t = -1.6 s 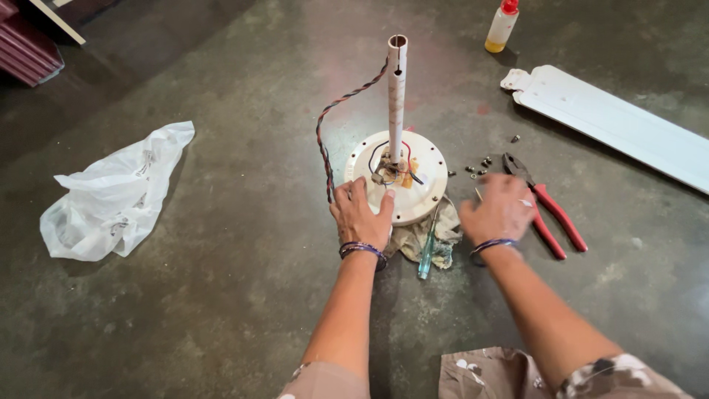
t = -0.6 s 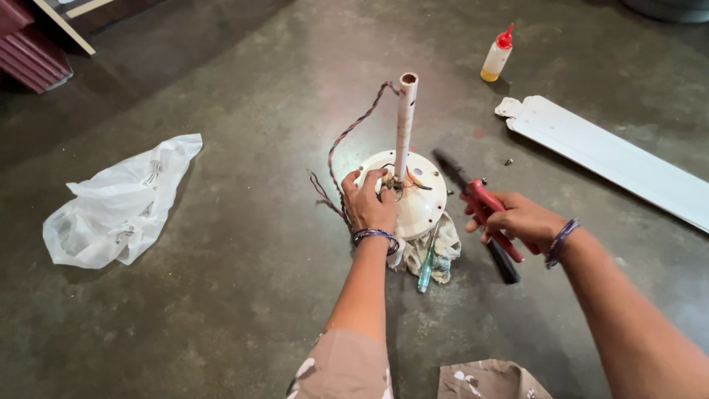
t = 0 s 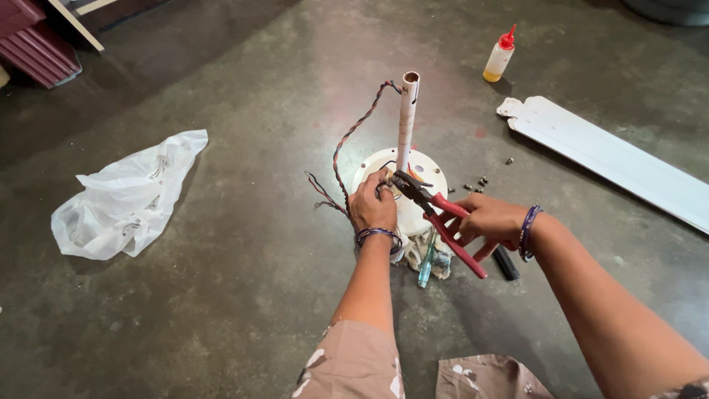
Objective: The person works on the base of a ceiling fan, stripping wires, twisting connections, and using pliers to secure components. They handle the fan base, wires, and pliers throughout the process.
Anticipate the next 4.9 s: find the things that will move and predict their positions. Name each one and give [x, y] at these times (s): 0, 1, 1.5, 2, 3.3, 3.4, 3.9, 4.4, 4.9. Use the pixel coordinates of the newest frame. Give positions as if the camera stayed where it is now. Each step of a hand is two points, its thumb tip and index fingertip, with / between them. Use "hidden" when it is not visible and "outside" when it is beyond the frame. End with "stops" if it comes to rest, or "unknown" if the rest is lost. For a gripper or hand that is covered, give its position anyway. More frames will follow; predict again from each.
red-handled pliers: [434, 211] [429, 225] [449, 207] [497, 199] [510, 200] [510, 200] [510, 200] [510, 200] [516, 215]
left hand: [384, 189]/[384, 170] [381, 189]/[382, 170] [395, 173]/[387, 168] [387, 169]/[383, 167] [389, 179]/[387, 175] [390, 177]/[387, 177] [386, 174]/[385, 180] [380, 184]/[382, 180] [385, 176]/[375, 150]
right hand: [461, 240]/[438, 222] [457, 254]/[434, 241] [471, 233]/[448, 221] [500, 223]/[510, 213] [400, 162]/[402, 174] [400, 163]/[401, 174] [400, 162]/[401, 172] [487, 213]/[509, 196] [491, 236]/[520, 225]

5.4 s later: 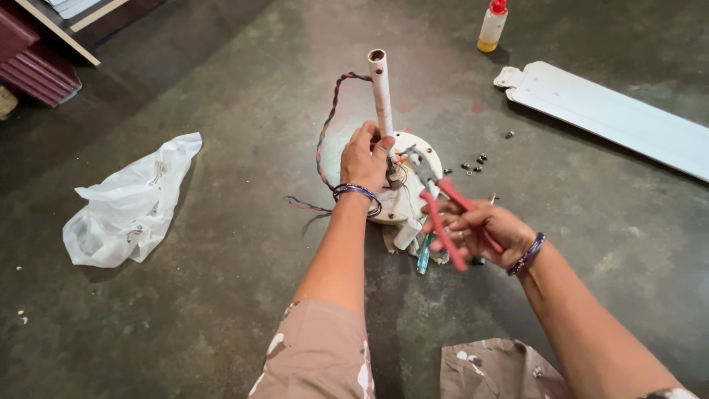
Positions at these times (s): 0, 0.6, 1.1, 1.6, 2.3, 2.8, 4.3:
red-handled pliers: [441, 197] [438, 185] [429, 182] [430, 180] [433, 185] [432, 182] [433, 192]
right hand: [457, 225]/[431, 208] [454, 241]/[408, 224] [449, 233]/[406, 217] [449, 232]/[407, 215] [445, 232]/[405, 205] [448, 231]/[403, 216] [435, 228]/[411, 213]

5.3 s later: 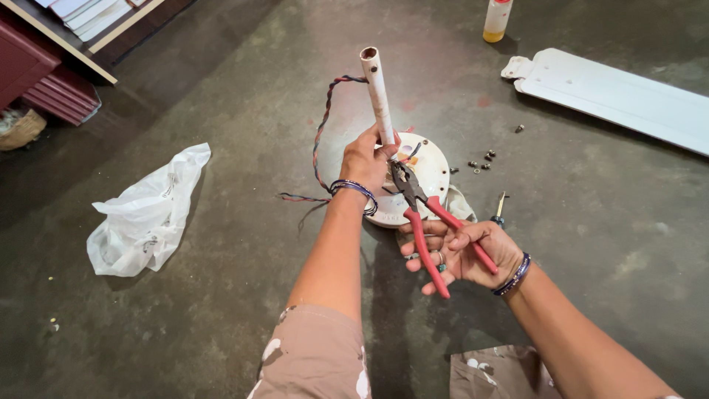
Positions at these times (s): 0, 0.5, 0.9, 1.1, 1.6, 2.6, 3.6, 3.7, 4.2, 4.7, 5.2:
right hand: [456, 243]/[405, 228] [449, 247]/[403, 229] [445, 244]/[407, 226] [446, 241]/[415, 225] [444, 237]/[439, 225] [459, 249]/[416, 228] [449, 246]/[407, 228] [454, 251]/[411, 227] [451, 246]/[405, 225] [452, 247]/[405, 224] [446, 253]/[407, 228]

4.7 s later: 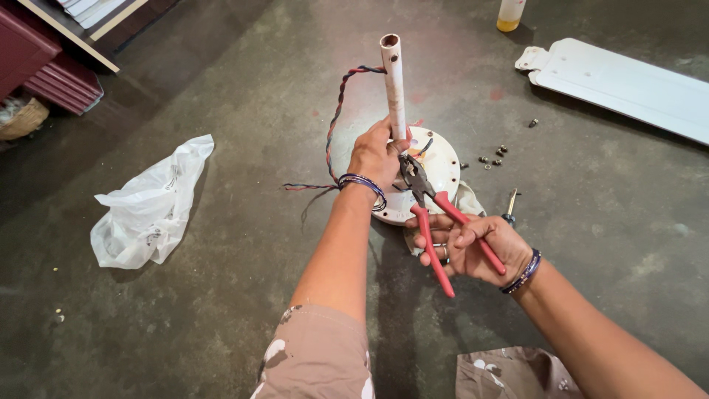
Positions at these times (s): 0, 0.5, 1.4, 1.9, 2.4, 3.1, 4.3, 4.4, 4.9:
red-handled pliers: [432, 211] [433, 211] [440, 203] [439, 195] [419, 199] [422, 207] [421, 198] [422, 194] [424, 201]
right hand: [463, 242]/[415, 218] [457, 249]/[416, 221] [450, 233]/[433, 221] [443, 226]/[439, 223] [422, 236]/[422, 243] [424, 239]/[422, 216] [419, 220]/[422, 226] [417, 214]/[416, 224] [422, 225]/[425, 205]

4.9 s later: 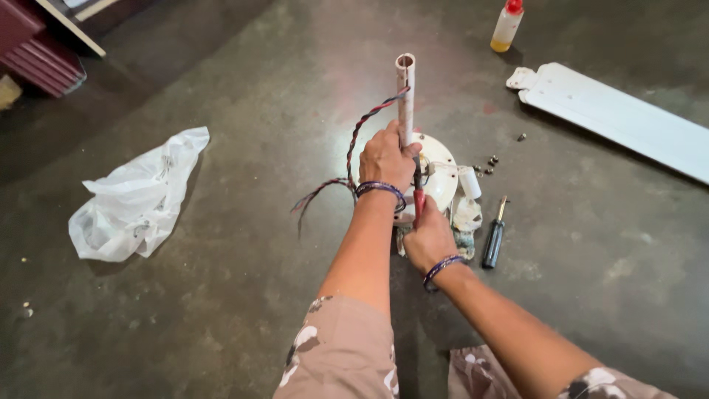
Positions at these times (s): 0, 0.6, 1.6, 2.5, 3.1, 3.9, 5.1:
red-handled pliers: [420, 205] [421, 205] [421, 184] [434, 199] [419, 191] [438, 187] [428, 190]
left hand: [418, 147]/[406, 132] [404, 105]/[405, 97] [396, 83]/[404, 97] [425, 107]/[425, 112] [413, 101]/[415, 102] [422, 101]/[421, 108] [421, 101]/[420, 109]
right hand: [417, 228]/[420, 210] [409, 217]/[420, 205] [426, 196]/[429, 204] [431, 202]/[422, 196] [420, 223]/[421, 194] [447, 200]/[439, 203] [426, 221]/[424, 202]

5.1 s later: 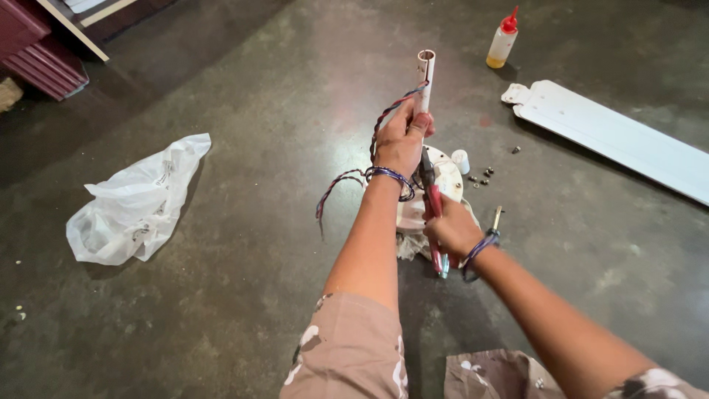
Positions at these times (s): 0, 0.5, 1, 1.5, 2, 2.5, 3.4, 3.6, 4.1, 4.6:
red-handled pliers: [433, 197] [450, 202] [444, 198] [438, 198] [429, 205] [450, 199] [441, 196] [437, 198] [442, 200] [452, 197]
right hand: [431, 227]/[429, 209] [455, 213]/[458, 220] [446, 213]/[440, 211] [440, 222]/[445, 222] [429, 235]/[433, 206] [467, 219]/[459, 219] [444, 216]/[447, 217] [443, 227]/[445, 211] [445, 224]/[435, 211] [462, 213]/[452, 213]

